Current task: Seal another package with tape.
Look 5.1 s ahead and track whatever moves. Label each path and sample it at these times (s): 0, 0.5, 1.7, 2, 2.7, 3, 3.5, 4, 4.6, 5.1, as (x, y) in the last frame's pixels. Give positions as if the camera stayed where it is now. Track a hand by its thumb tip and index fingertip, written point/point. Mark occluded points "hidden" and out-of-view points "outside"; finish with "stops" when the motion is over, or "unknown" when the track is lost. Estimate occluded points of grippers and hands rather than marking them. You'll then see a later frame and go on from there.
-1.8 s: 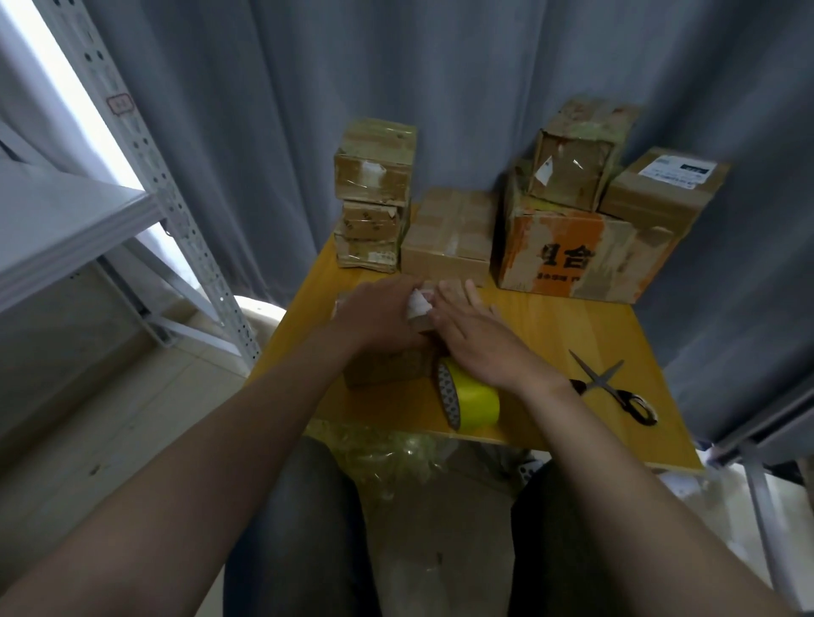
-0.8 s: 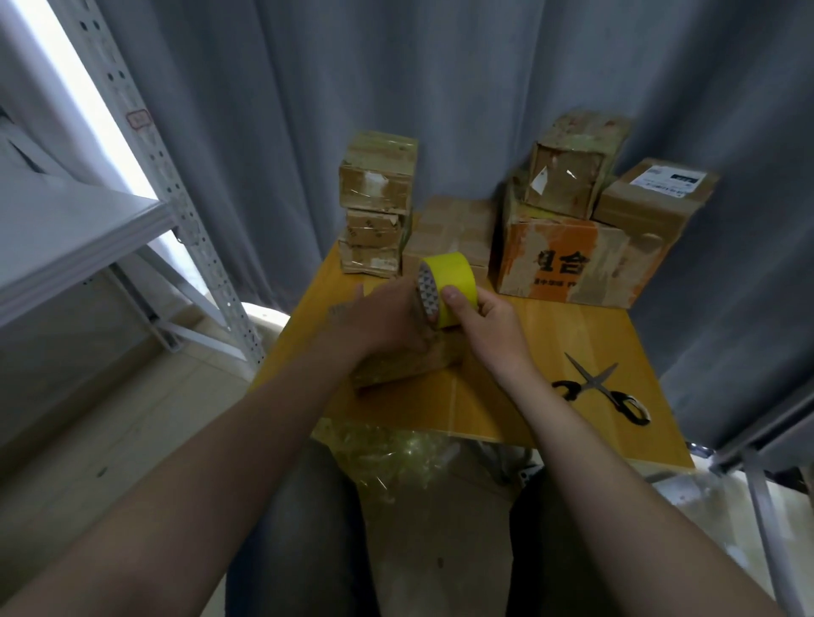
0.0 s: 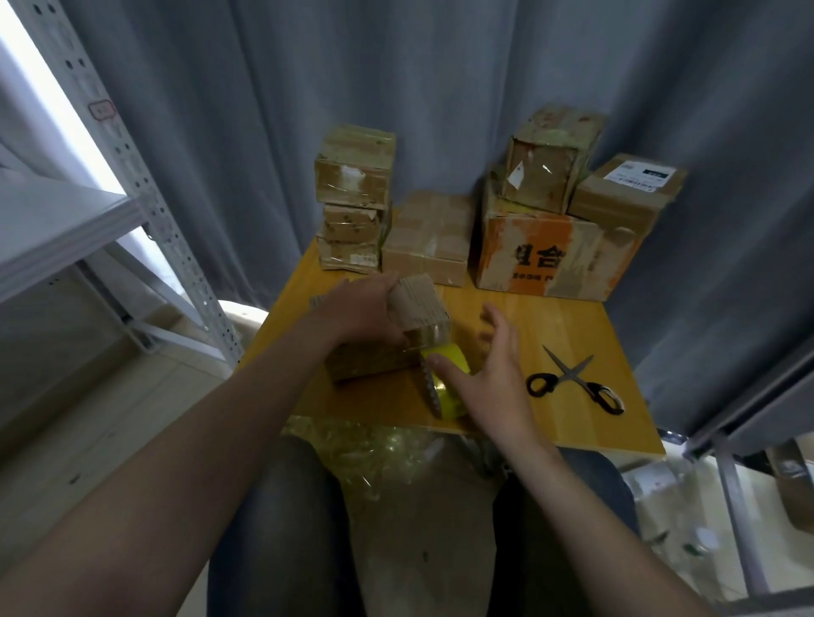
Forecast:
small cardboard box with white label and red logo: (388, 336) (367, 346) (385, 344) (390, 357) (402, 349) (401, 346) (385, 362) (395, 354) (377, 326) (386, 336)
yellow tape roll: (446, 382) (448, 382) (455, 313) (434, 291) (454, 379) (453, 379) (459, 383) (450, 379) (432, 291) (424, 280)
left hand: (410, 341)/(398, 269) (403, 329)/(398, 298) (420, 306)/(408, 302) (415, 345)/(418, 298) (424, 349)/(409, 276) (423, 351)/(410, 277) (425, 348)/(415, 282) (425, 342)/(411, 283) (409, 317)/(398, 291) (418, 336)/(414, 293)
right hand: (433, 350)/(474, 307) (380, 295)/(400, 273) (455, 324)/(443, 325) (433, 290)/(425, 304) (446, 364)/(439, 389) (452, 340)/(476, 309) (392, 297)/(409, 275) (434, 347)/(440, 307) (427, 306)/(420, 308) (418, 250)/(421, 293)

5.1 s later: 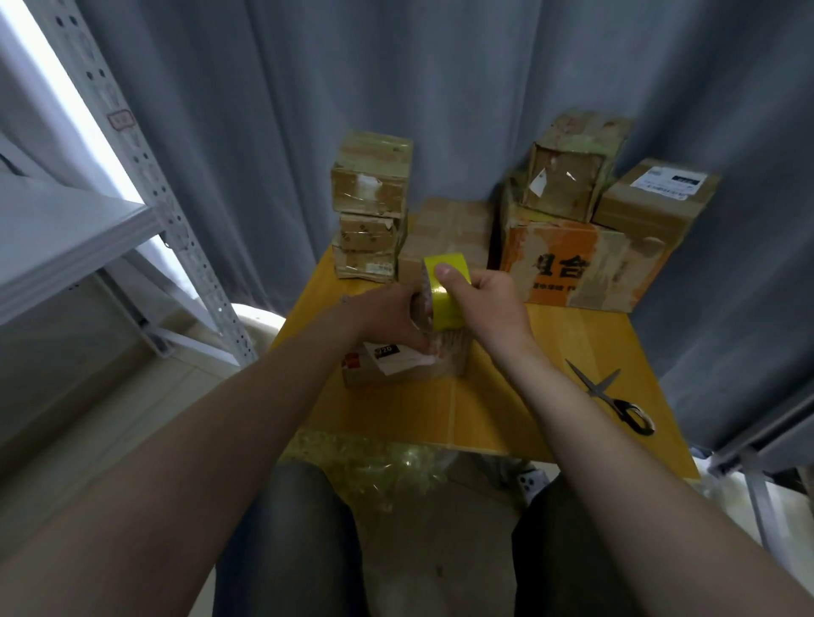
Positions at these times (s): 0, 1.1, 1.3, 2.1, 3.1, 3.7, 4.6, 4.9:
small cardboard box with white label and red logo: (404, 351) (394, 354) (391, 355) (399, 333) (409, 344) stops
yellow tape roll: (444, 293) (462, 393) (462, 393) (460, 394) (448, 419) (448, 418) (437, 434) (432, 434)
black-handled scissors: (608, 398) (608, 398) (608, 398) (608, 398) (609, 412) (529, 388) (509, 398) (503, 398)
left hand: (438, 351)/(432, 304) (438, 347)/(440, 297) (440, 349)/(441, 301) (452, 365)/(438, 381) (469, 376)/(467, 378) (467, 377)/(483, 402) (455, 391)/(459, 398) (453, 392)/(458, 400)
right hand: (440, 263)/(442, 308) (408, 292)/(432, 276) (412, 294)/(435, 279) (438, 329)/(432, 305) (541, 350)/(562, 344) (526, 393)/(535, 365) (512, 411)/(510, 407) (499, 410)/(503, 405)

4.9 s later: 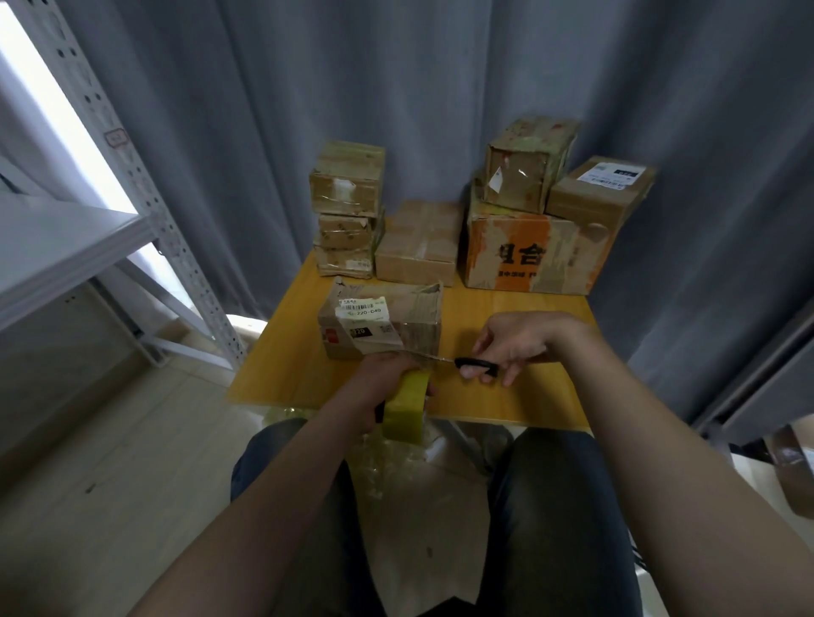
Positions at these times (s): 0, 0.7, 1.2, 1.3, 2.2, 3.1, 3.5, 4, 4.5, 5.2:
small cardboard box with white label and red logo: (380, 319) (380, 319) (380, 319) (374, 326) (396, 316) (405, 316) (405, 316) (405, 316) (407, 321) (409, 323)
yellow tape roll: (406, 406) (383, 426) (383, 420) (384, 419) (393, 367) (356, 393) (356, 395) (359, 401) (355, 400) (354, 395)
black-handled scissors: (460, 363) (518, 364) (501, 363) stops
left hand: (420, 363)/(426, 371) (418, 382)/(419, 393) (415, 372)/(413, 379) (416, 369)/(414, 378) (385, 330)/(395, 319) (367, 336)/(375, 374) (359, 341)/(371, 365) (364, 342)/(373, 350) stops
right hand: (458, 374)/(466, 374) (515, 392)/(530, 352) (416, 293)/(405, 280) (405, 321)/(394, 300) (406, 288)/(402, 278) (368, 222)/(369, 226) (364, 249)/(368, 253) (371, 286)/(384, 289) (354, 285)/(357, 296) (356, 278)/(372, 308)

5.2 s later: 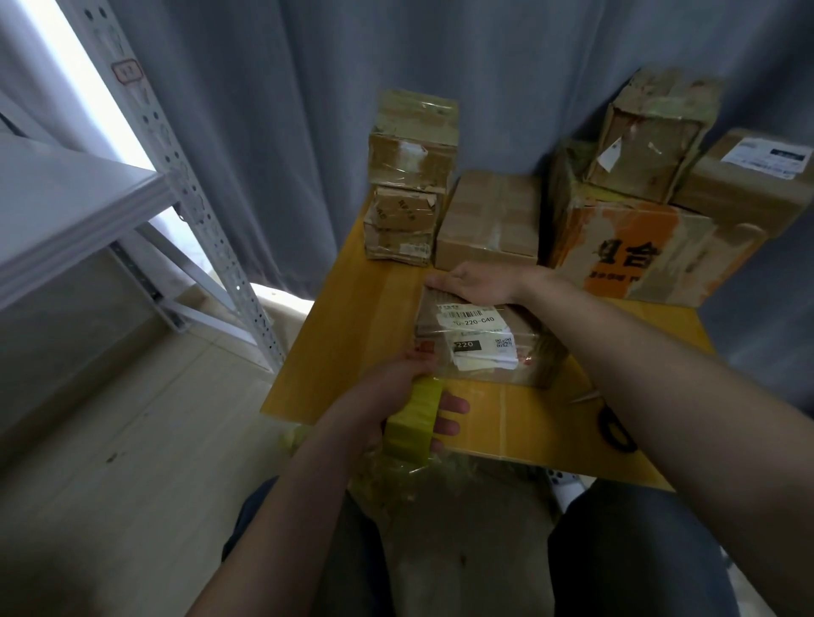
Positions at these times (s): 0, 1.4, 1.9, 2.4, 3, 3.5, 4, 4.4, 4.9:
small cardboard box with white label and red logo: (487, 336) (529, 348) (493, 342) (494, 341) (502, 345) (470, 318) (479, 323) (464, 317) (466, 317)
yellow tape roll: (413, 419) (453, 443) (465, 442) (483, 435) (505, 446) (495, 377) (450, 337) (481, 398) (477, 406)
left hand: (437, 361)/(446, 364) (470, 390)/(474, 391) (468, 382)/(469, 375) (457, 389)/(467, 402) (453, 407)/(459, 332) (435, 360)/(420, 323) (455, 390)/(382, 287) (448, 374)/(399, 284) (446, 373)/(400, 289)
right hand: (423, 275)/(440, 313) (494, 365)/(505, 415) (476, 371)/(494, 423) (469, 388)/(468, 392) (504, 391)/(503, 421) (516, 372)/(498, 361) (464, 308)/(458, 328) (485, 344)/(496, 387) (478, 359)/(478, 390)

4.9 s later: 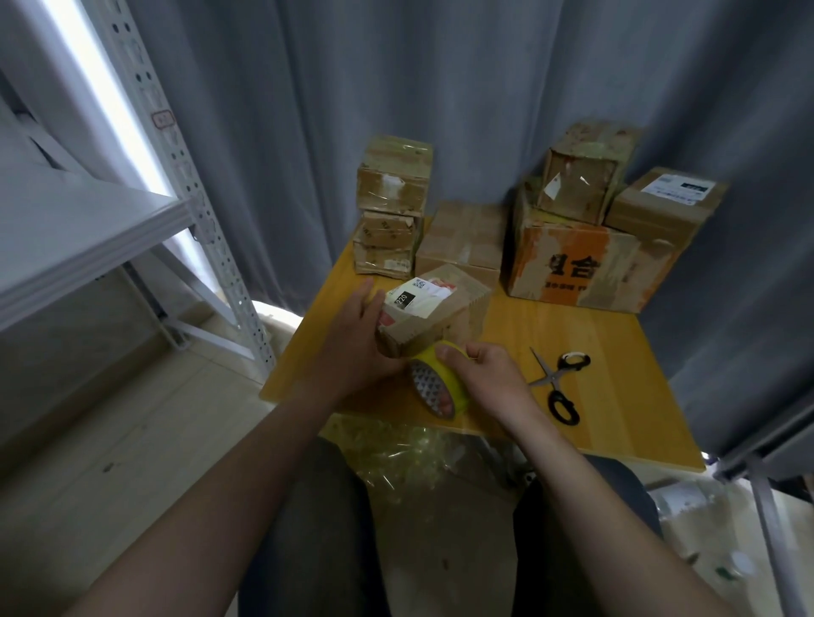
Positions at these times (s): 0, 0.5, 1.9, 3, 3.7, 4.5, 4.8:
small cardboard box with white label and red logo: (432, 310) (435, 312) (429, 313) (443, 313) (424, 337) (427, 322) (412, 318)
yellow tape roll: (440, 380) (438, 382) (444, 367) (427, 350) (390, 312) (438, 394) (432, 388)
left hand: (417, 357)/(381, 292) (410, 352)/(430, 317) (420, 363)/(372, 286) (391, 324)/(401, 305) (416, 364)/(374, 292) (405, 368)/(374, 294) (385, 359)/(390, 313)
right hand: (440, 341)/(442, 369) (443, 343)/(447, 374) (436, 326)/(443, 354) (437, 331)/(434, 347) (399, 296)/(393, 313) (430, 354)/(431, 384) (421, 347)/(420, 368)

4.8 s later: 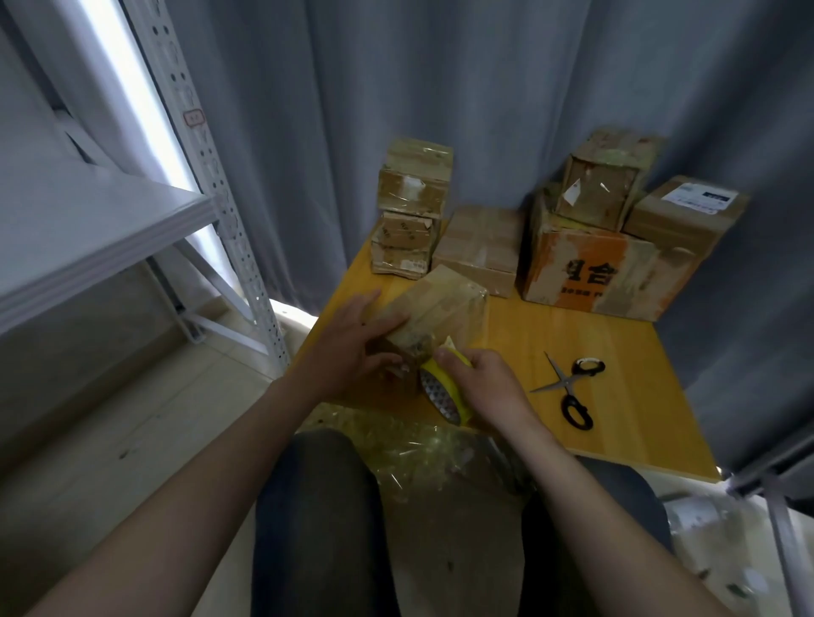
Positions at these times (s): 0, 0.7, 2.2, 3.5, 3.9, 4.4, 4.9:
small cardboard box with white label and red logo: (430, 317) (436, 317) (456, 328) (464, 328) (464, 320) stops
yellow tape roll: (446, 387) (447, 389) (434, 375) (433, 404) (433, 390) (437, 385) (425, 381)
left hand: (401, 357)/(407, 312) (419, 367)/(432, 342) (410, 363)/(409, 298) (418, 350)/(427, 306) (390, 342)/(389, 288) (432, 345)/(438, 347) (438, 349)/(450, 361)
right hand: (437, 345)/(435, 367) (440, 346)/(435, 366) (424, 354)/(422, 369) (427, 365)/(424, 399) (427, 371)/(424, 386) (554, 359)/(566, 345) (569, 411)/(585, 407)

